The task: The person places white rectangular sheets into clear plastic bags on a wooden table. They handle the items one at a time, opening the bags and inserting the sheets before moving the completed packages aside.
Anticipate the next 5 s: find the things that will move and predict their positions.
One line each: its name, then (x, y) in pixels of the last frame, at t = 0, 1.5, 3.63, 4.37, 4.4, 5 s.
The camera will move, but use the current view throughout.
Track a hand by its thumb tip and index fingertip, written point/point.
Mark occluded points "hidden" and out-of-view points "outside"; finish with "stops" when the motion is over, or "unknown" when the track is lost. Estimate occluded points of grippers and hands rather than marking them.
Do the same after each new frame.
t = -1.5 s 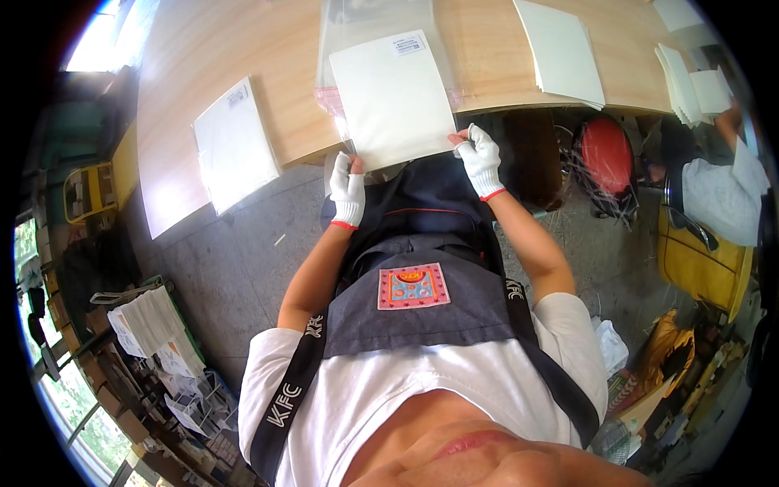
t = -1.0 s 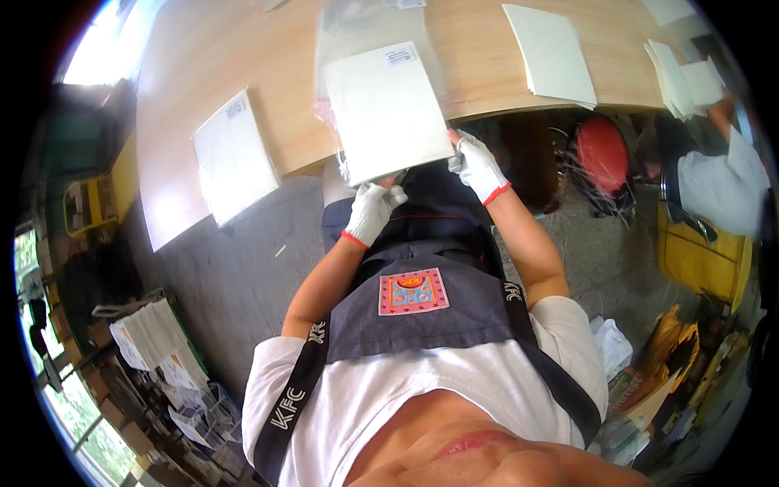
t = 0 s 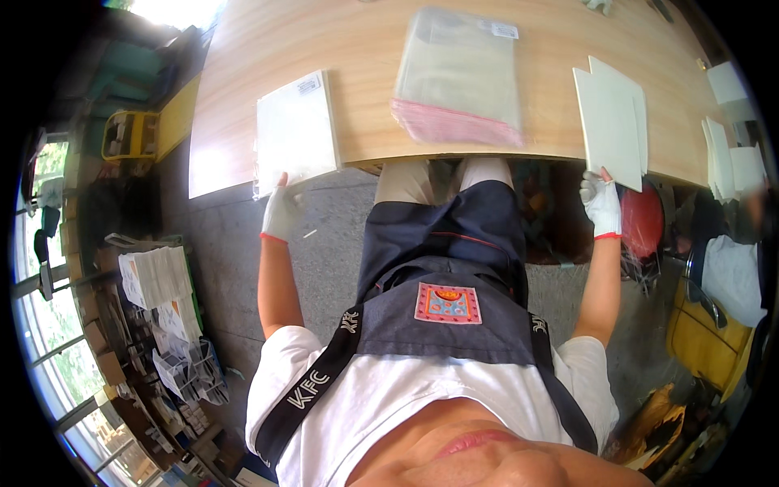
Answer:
white rectangular sheet: (609, 125) (521, 164) (466, 113) (457, 127) (458, 128) (392, 98)
clear plastic bag with label: (459, 78) (459, 72) (466, 116) (457, 127) (457, 128) (392, 98)
left hand: (284, 180)/(296, 180) (442, 121)/(450, 112) (417, 185)/(421, 175) (405, 173)/(407, 171) (405, 176)/(406, 171) (372, 164)/(381, 161)
right hand: (604, 163)/(593, 167) (547, 216)/(541, 206) (536, 188)/(543, 182) (508, 165)/(506, 172) (508, 166)/(505, 171) (599, 151)/(591, 149)

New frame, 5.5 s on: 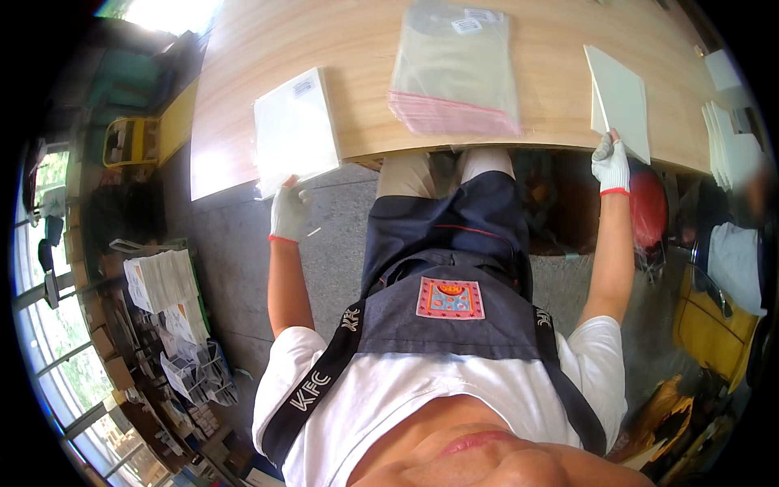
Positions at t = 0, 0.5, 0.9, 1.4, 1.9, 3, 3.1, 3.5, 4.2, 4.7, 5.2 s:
white rectangular sheet: (618, 103) (614, 122) (530, 182) (520, 154) (499, 135) (477, 94) (474, 95) (475, 95) (468, 103) (462, 119) (463, 122)
clear plastic bag with label: (455, 71) (455, 71) (463, 66) (459, 66) (453, 65) (478, 99) (476, 100) (476, 102) (470, 108) (464, 119) (464, 122)
left hand: (290, 177)/(295, 176) (448, 150)/(448, 130) (439, 120)/(446, 105) (432, 117)/(445, 108) (443, 113)/(445, 106) (440, 172)/(443, 175) (437, 173)/(440, 175) (433, 171)/(439, 176) (417, 180)/(424, 170) (416, 172)/(413, 178) (441, 180)/(445, 182)
right hand: (612, 132)/(607, 136) (625, 163)/(621, 161) (593, 206)/(575, 186) (560, 200)/(553, 189) (540, 182)/(532, 174) (466, 151)/(457, 130) (462, 155)/(456, 134) (444, 177)/(448, 170) (549, 190)/(554, 180) (506, 163)/(514, 169) (515, 164)/(513, 172)

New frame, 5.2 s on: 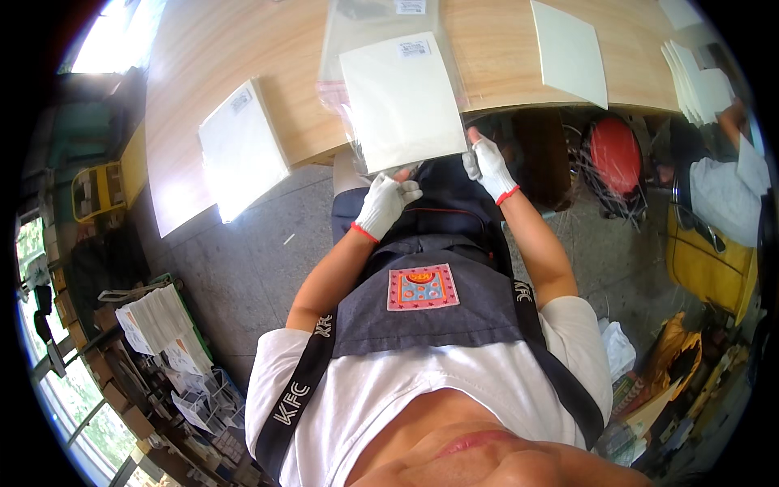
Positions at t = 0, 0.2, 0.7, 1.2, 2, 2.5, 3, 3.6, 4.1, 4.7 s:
white rectangular sheet: (403, 102) (402, 98) (239, 102) (241, 148) stops
clear plastic bag with label: (403, 102) (402, 98) (239, 102) (241, 148) stops
white rectangular sheet: (570, 54) (570, 54) (569, 51) (573, 51) (448, 178) (435, 186) (447, 161) (445, 147) (450, 122) (438, 111)
clear plastic bag with label: hidden hidden (385, 48) (385, 48) (385, 48) (386, 48) (387, 47) (385, 45) (381, 45) (411, 75)
left hand: (393, 166)/(399, 167) (389, 150)/(395, 152) (247, 182)/(257, 176) (251, 206)/(264, 208) (360, 97)/(371, 81) (366, 95)/(375, 80) (363, 101)/(373, 87) (366, 97)/(378, 83) (360, 92)/(369, 86) (418, 135)/(422, 132)
right hand: (468, 133)/(467, 141) (501, 149)/(506, 143) (592, 93)/(591, 100) (599, 89)/(594, 83) (512, 170)/(490, 169) (509, 178)/(489, 173) (512, 178)/(497, 167) (510, 160)/(498, 153) (510, 155)/(501, 146) (494, 142)/(484, 139)

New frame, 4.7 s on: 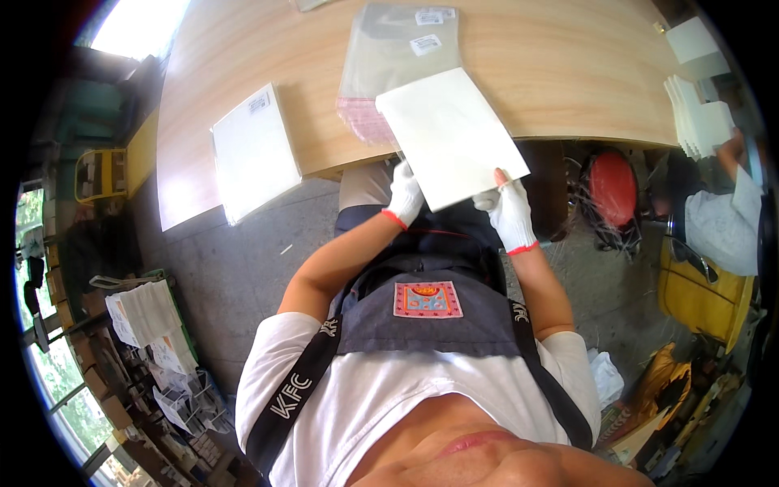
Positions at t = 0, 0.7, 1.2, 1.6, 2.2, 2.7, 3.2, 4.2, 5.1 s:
white rectangular sheet: (453, 138) (430, 100) (425, 108) (424, 108) (415, 124) (351, 108) (261, 147) (253, 145) (253, 145)
clear plastic bag with label: (428, 100) (432, 105) (427, 113) (424, 113) (415, 124) (353, 108) (261, 146) (253, 145) (253, 145)
left hand: (428, 159)/(433, 156) (395, 176)/(402, 179) (389, 186)/(391, 191) (384, 184)/(390, 177) (364, 174)/(369, 180) (305, 185)/(308, 180) (238, 204)/(229, 194) (369, 101)/(354, 84) (369, 113)/(368, 92)
right hand: (500, 173)/(490, 169) (413, 181)/(415, 173) (512, 158)/(507, 162) (500, 170)/(502, 157) (485, 149)/(483, 161) (429, 154)/(425, 158) (306, 160)/(328, 154) (503, 99)/(520, 94) (483, 94)/(498, 81)

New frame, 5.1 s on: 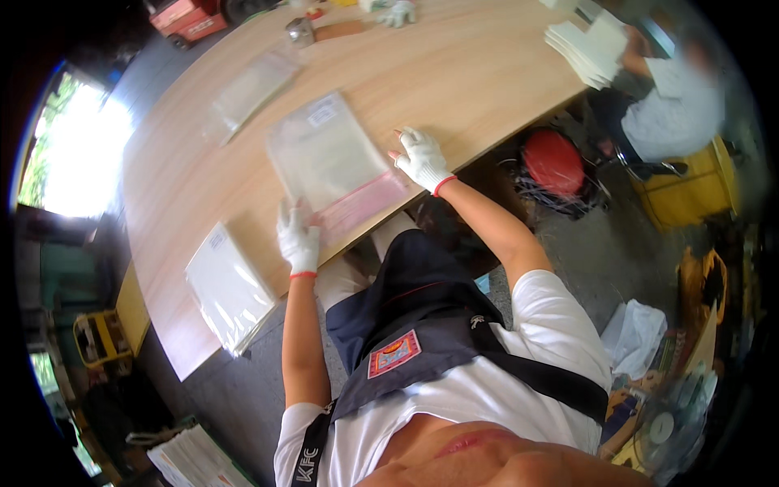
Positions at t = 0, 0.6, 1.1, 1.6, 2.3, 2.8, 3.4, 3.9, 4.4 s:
thick stack of white sheets: (582, 54) (582, 54) (582, 54) (582, 54) (582, 54) (582, 54) (582, 54) (521, 77) (454, 98)
left hand: (310, 220)/(301, 203) (310, 251)/(301, 239) (310, 288)/(305, 291) (342, 364)/(341, 358) (449, 381)/(506, 370) (487, 164)/(483, 147) (469, 166)/(472, 140) (448, 96)/(437, 77) (380, 111)/(403, 109)
right hand: (395, 155)/(401, 136) (429, 173)/(431, 168) (415, 226)/(418, 224) (453, 278)/(449, 281) (515, 218)/(516, 213) (568, 143)/(565, 142) (598, 118)/(598, 116) (585, 109)/(578, 104) (519, 144)/(510, 136)

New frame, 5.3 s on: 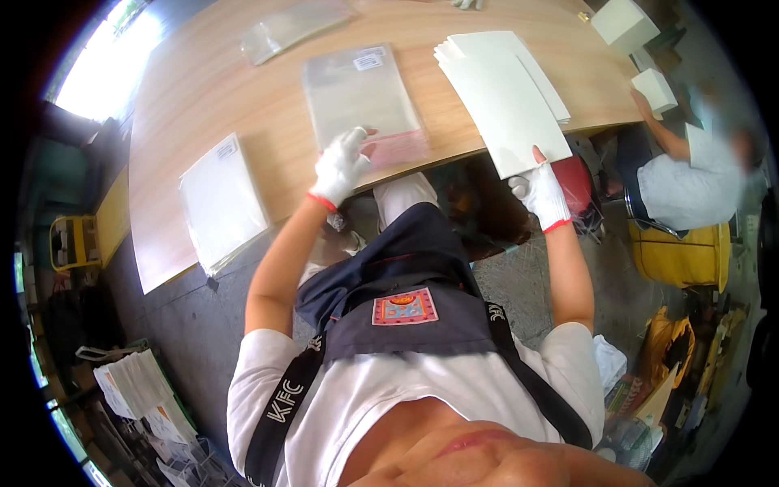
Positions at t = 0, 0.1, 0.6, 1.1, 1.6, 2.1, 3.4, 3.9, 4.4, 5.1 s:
white rectangular sheet: (508, 113) (512, 111) (424, 211) (425, 173) (413, 172) (393, 154) (373, 133) (373, 132) (370, 151) (241, 170)
clear plastic bag with label: (363, 107) (363, 107) (361, 105) (358, 102) (358, 105) (372, 130) (374, 137) (373, 134) (370, 151) (239, 171)
left hand: (380, 149)/(378, 135) (349, 151)/(349, 139) (347, 157)/(350, 140) (334, 147)/(341, 136) (344, 167)/(326, 148) (370, 203)/(377, 192) (344, 212)/(348, 217) (349, 212)/(353, 207) (333, 202)/(329, 206) (211, 243)/(216, 237)
right hand: (535, 143)/(527, 150) (550, 148)/(545, 144) (495, 206)/(475, 194) (478, 202)/(470, 201) (461, 201)/(452, 202) (433, 185)/(427, 180) (494, 180)/(492, 179) (434, 172)/(434, 167) (432, 170)/(434, 181) (304, 192)/(307, 193)

